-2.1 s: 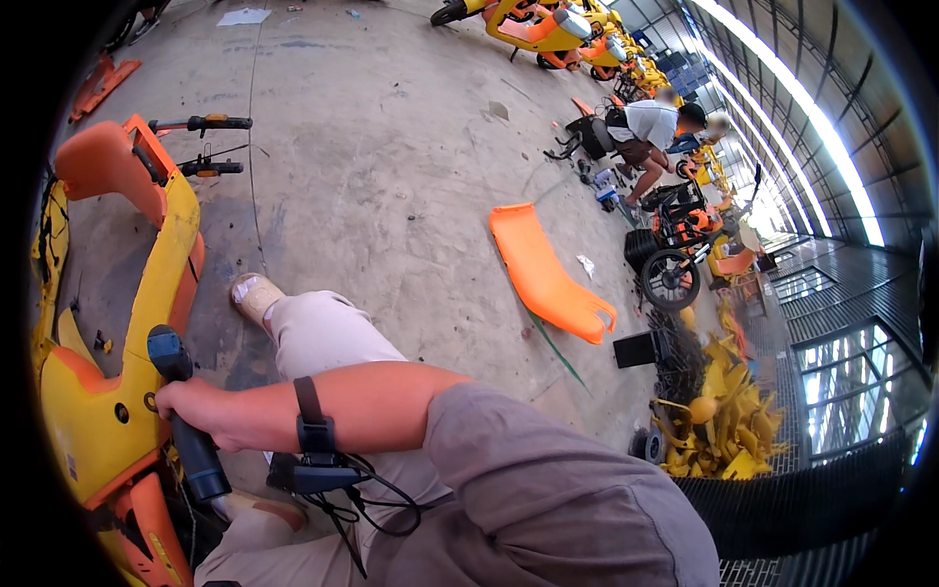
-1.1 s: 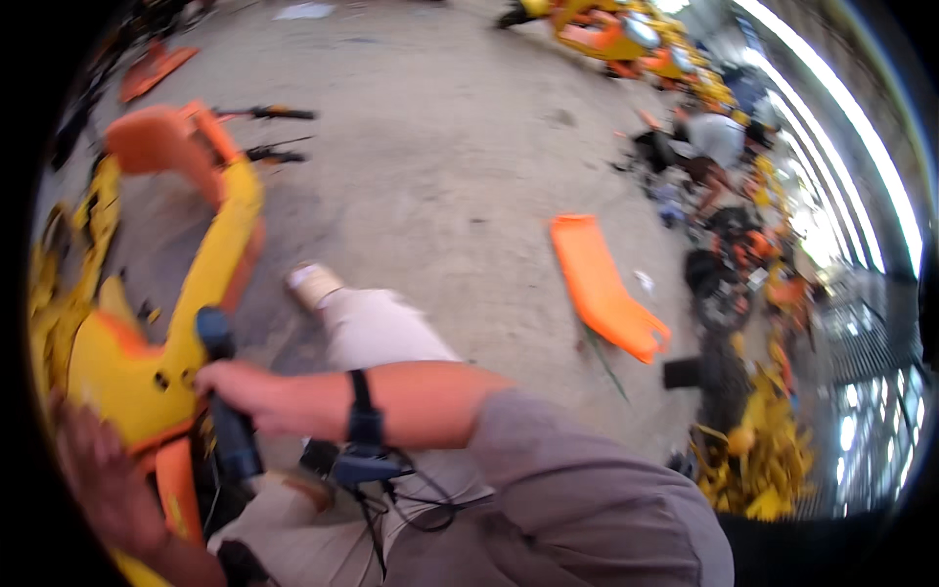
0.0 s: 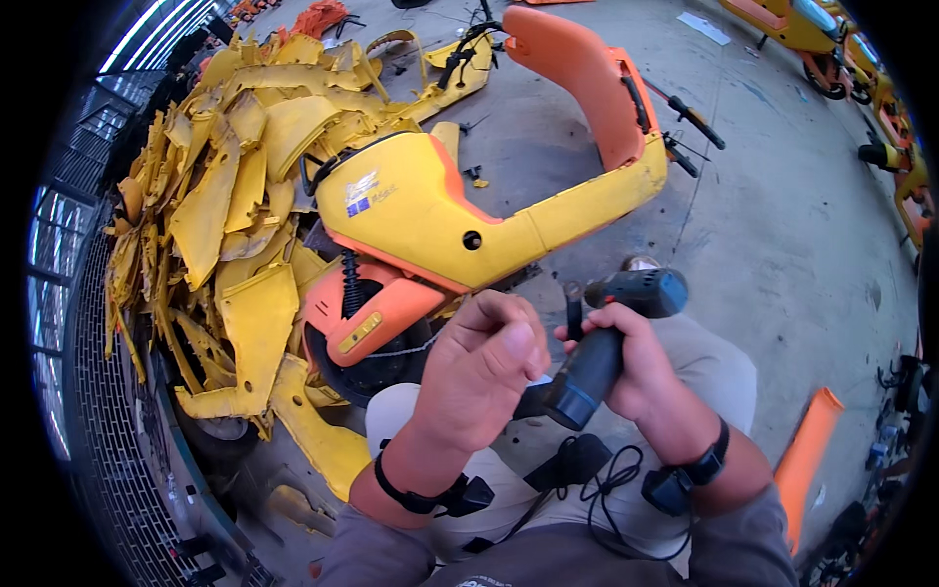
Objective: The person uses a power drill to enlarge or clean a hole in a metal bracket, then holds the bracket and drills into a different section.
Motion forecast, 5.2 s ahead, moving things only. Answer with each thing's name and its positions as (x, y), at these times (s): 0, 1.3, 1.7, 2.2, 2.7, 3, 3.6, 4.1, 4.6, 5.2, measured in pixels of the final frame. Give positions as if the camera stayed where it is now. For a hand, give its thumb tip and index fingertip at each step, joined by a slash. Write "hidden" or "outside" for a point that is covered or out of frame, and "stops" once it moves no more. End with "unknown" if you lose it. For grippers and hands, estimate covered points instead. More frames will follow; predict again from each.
blue and black cordless drill: (622, 311) (668, 304) (653, 305) (624, 304) (634, 299) (642, 324) (566, 409) (547, 413) (535, 410) (509, 348)
black metal bracket with ring end: (574, 311) (624, 281) (615, 298) (577, 301) (536, 290) (507, 273) (468, 265) (469, 270) (463, 267) (447, 225)
left hand: (512, 323)/(518, 327) (514, 285)/(540, 289) (532, 293)/(530, 259) (567, 326)/(571, 304) (545, 297)/(550, 281) (518, 274)/(517, 265) (487, 273)/(491, 253) (482, 280)/(486, 259) (473, 278)/(476, 255) (473, 249)/(470, 230)
right hand: (595, 313)/(588, 323) (669, 296)/(624, 289) (643, 291)/(590, 294) (594, 307)/(575, 307) (598, 324)/(567, 306) (588, 379)/(582, 334) (541, 460)/(533, 404) (534, 450)/(528, 390) (527, 442)/(522, 385) (503, 405)/(522, 342)

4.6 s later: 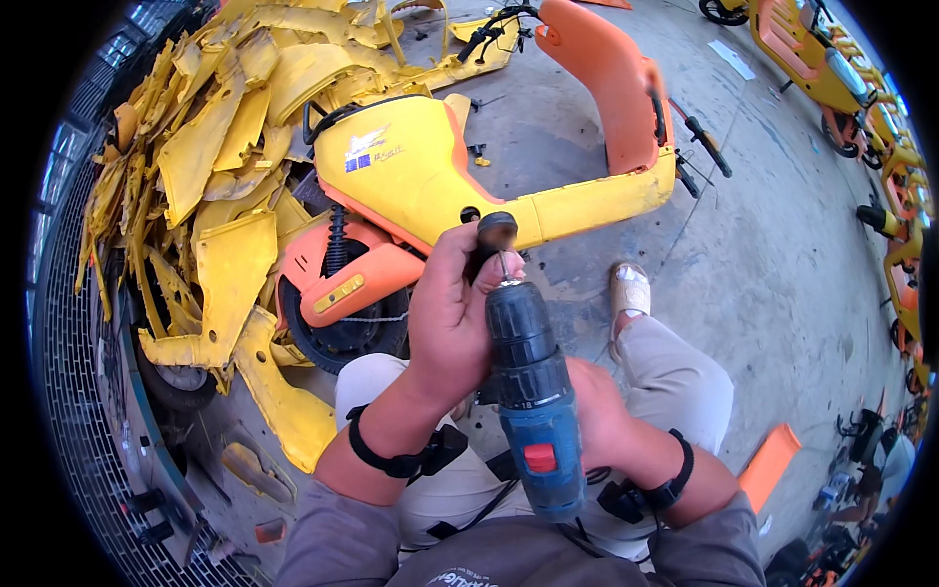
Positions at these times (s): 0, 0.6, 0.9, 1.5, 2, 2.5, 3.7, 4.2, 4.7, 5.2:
blue and black cordless drill: (534, 404) (519, 337) (591, 301) (566, 302) (562, 310) (578, 356) (578, 421) (574, 416) stops
black metal bracket with ring end: (489, 245) (462, 198) (460, 194) (456, 188) (469, 204) (490, 233) (481, 264) (480, 258) stops
left hand: (499, 258)/(503, 235) (486, 228)/(482, 207) (479, 203)/(481, 197) (468, 200)/(467, 192) (490, 223)/(488, 212) (498, 257)/(510, 227) (502, 274)/(501, 253) stops
right hand: (521, 435)/(524, 376) (502, 395)/(532, 332) (550, 347)/(555, 330) (530, 346)/(533, 328) (529, 358)/(530, 337) (551, 397)/(565, 335) (561, 449)/(552, 374) (562, 446)/(565, 370) stops

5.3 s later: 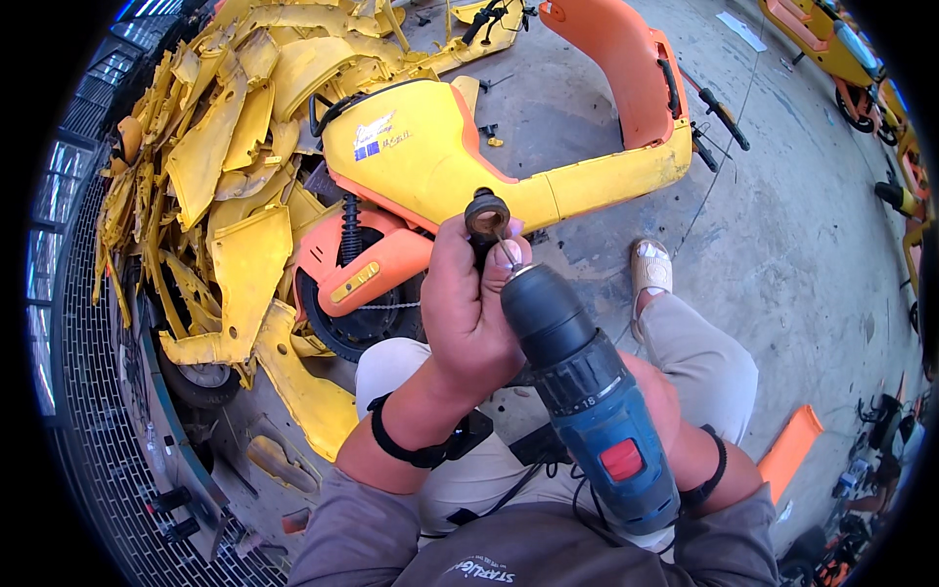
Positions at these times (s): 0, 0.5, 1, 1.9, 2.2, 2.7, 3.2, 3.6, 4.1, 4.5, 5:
blue and black cordless drill: (590, 395) (587, 395) (585, 395) (599, 390) (613, 379) (629, 382) stops
black metal bracket with ring end: (484, 232) (485, 230) (482, 230) (496, 224) (506, 227) (495, 251) (485, 252) stops
left hand: (508, 243)/(506, 229) (511, 243)/(509, 226) (509, 242)/(507, 225) (502, 242)/(527, 234) (511, 239)/(535, 242) (558, 278)/(531, 268) (554, 288)/(528, 266) (552, 280)/(523, 267) (547, 282)/(518, 271) (548, 280)/(525, 253) unknown
right hand: (572, 426)/(576, 347) (570, 422)/(577, 347) (570, 427)/(577, 346) (576, 425)/(569, 348) (584, 421)/(589, 337) (585, 409)/(584, 361) stops

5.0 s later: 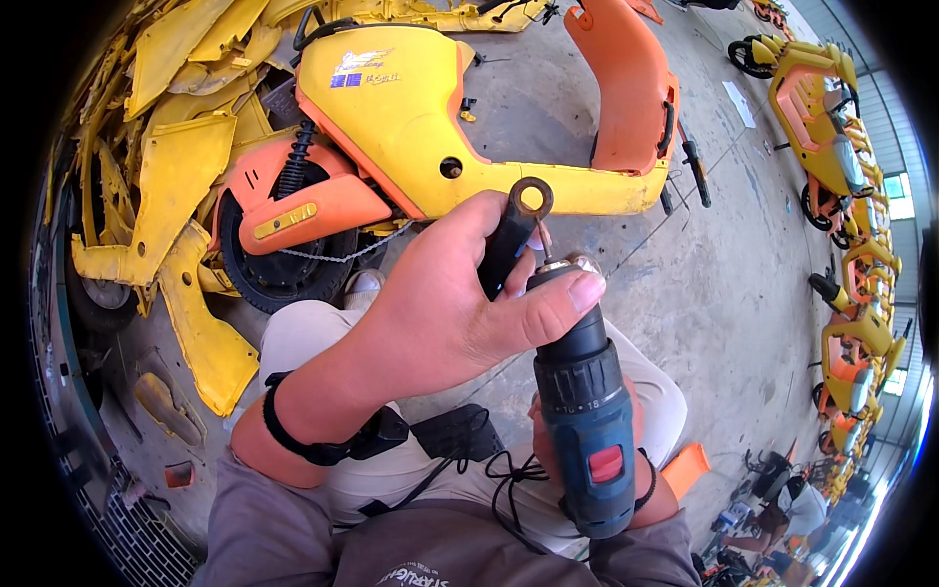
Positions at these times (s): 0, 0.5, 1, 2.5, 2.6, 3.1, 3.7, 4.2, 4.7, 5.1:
blue and black cordless drill: (584, 401) (583, 400) (590, 397) (595, 394) (595, 394) (601, 394) (623, 394) stops
right hand: (531, 422)/(539, 370) (528, 423)/(538, 374) (533, 418)/(543, 373) (532, 435)/(545, 381) (524, 432)/(541, 382) (540, 417)/(544, 376) (570, 407)/(572, 393) (585, 410)/(580, 400) stops

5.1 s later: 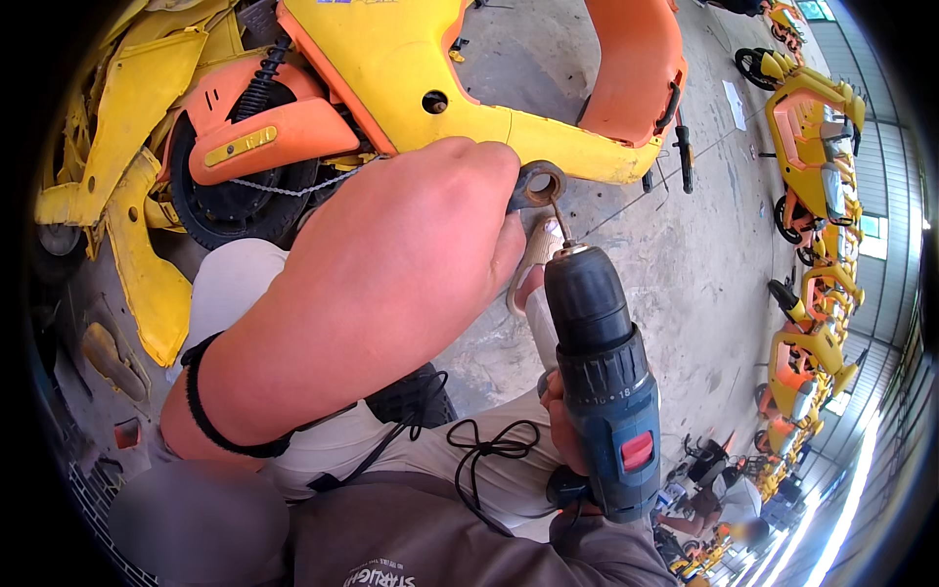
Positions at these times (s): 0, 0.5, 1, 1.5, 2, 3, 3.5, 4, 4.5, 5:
blue and black cordless drill: (606, 384) (603, 386) (603, 383) (601, 383) (592, 380) (602, 382) (601, 383) (597, 383) (596, 381) (587, 383)
right hand: (558, 390)/(558, 375) (554, 384)/(562, 372) (551, 385)/(562, 368) (549, 377)/(567, 363) (540, 384)/(545, 355) (541, 388)/(549, 361) (539, 386)/(551, 361) (554, 377)/(578, 356) (544, 382)/(556, 357) (547, 381)/(549, 360)

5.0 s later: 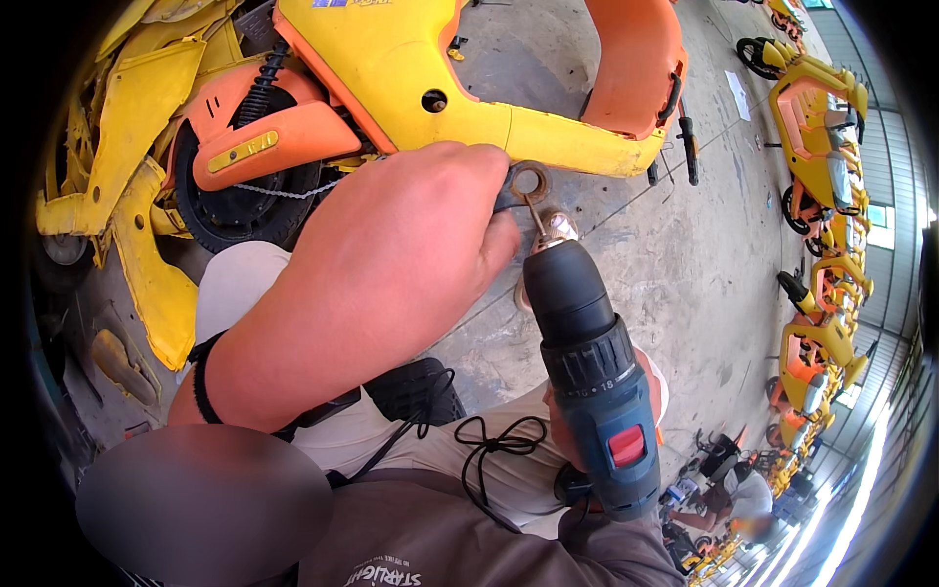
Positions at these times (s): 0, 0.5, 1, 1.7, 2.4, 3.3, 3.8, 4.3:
blue and black cordless drill: (593, 379) (598, 376) (598, 373) (594, 374) (583, 374) (571, 375) (564, 383) (542, 388)
right hand: (552, 377)/(555, 355) (560, 371)/(555, 344) (555, 368)/(562, 354) (546, 381)/(552, 355) (541, 385)/(547, 336) (542, 393)/(546, 337) (536, 413)/(544, 343) (523, 414)/(540, 336)

